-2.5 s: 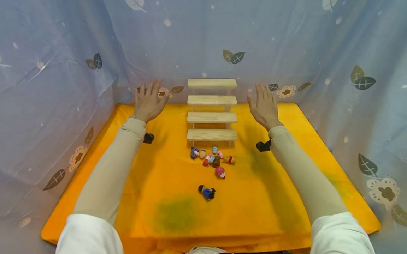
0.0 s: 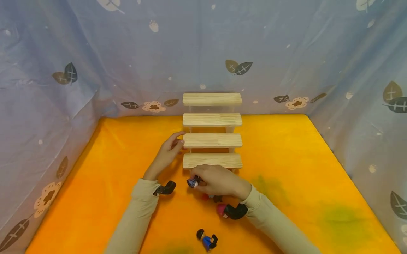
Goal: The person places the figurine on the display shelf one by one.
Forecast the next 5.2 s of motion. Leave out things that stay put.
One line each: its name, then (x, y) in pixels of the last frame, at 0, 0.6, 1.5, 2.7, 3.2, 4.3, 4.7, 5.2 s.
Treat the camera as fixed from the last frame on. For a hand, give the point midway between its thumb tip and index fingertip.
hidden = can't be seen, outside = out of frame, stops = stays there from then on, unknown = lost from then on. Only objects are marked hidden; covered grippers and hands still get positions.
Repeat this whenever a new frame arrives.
dark blue and white figurine: (193, 182) (202, 168) (222, 148) (232, 151) (231, 155) stops
right hand: (193, 186) (203, 171) (221, 149) (232, 152) (231, 156) (228, 160) stops

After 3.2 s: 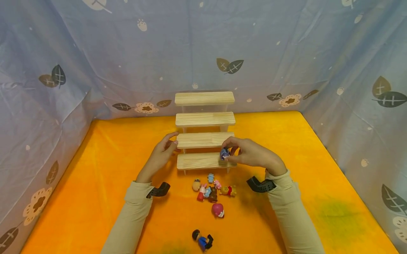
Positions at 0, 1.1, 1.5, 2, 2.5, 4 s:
right hand: (225, 155) (221, 159) (221, 160) (222, 162) (221, 160) (198, 174)

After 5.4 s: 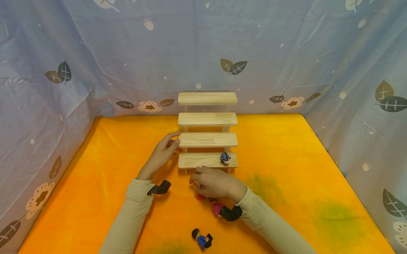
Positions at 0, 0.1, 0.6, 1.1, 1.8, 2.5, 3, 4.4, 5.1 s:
small tan round-headed figurine: (196, 185) (197, 185) hidden hidden hidden hidden (191, 181) (197, 158) (207, 147)
right hand: (194, 188) (194, 189) (195, 189) (196, 192) (194, 188) (191, 189) (189, 184) (196, 159) (206, 149)

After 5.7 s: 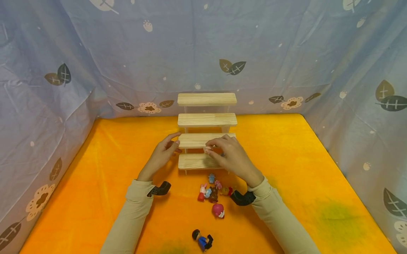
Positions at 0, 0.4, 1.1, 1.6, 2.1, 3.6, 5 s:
small tan round-headed figurine: (208, 150) (207, 153) (208, 157) stops
right hand: (207, 150) (206, 154) (207, 158) (208, 160) (208, 160) (206, 158) (187, 184)

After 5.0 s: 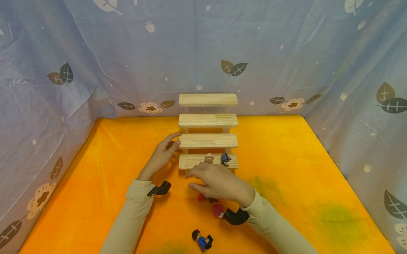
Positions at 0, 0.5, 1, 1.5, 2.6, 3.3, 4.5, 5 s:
pink pig figurine in red dress: (202, 198) (202, 198) (202, 198) (201, 195) (198, 193) (192, 190) stops
right hand: (188, 184) (190, 191) (196, 195) (198, 198) (198, 200) (193, 197) (192, 194) (191, 192)

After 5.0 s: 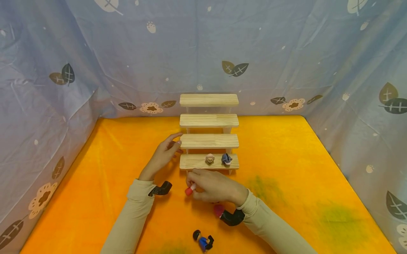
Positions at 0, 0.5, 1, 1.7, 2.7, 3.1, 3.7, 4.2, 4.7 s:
pink pig figurine in red dress: (190, 189) (190, 186) (187, 186) (191, 162) (195, 147) (194, 150) (194, 156) stops
right hand: (192, 192) (188, 190) (188, 185) (192, 161) (195, 144) (194, 147) (193, 152) stops

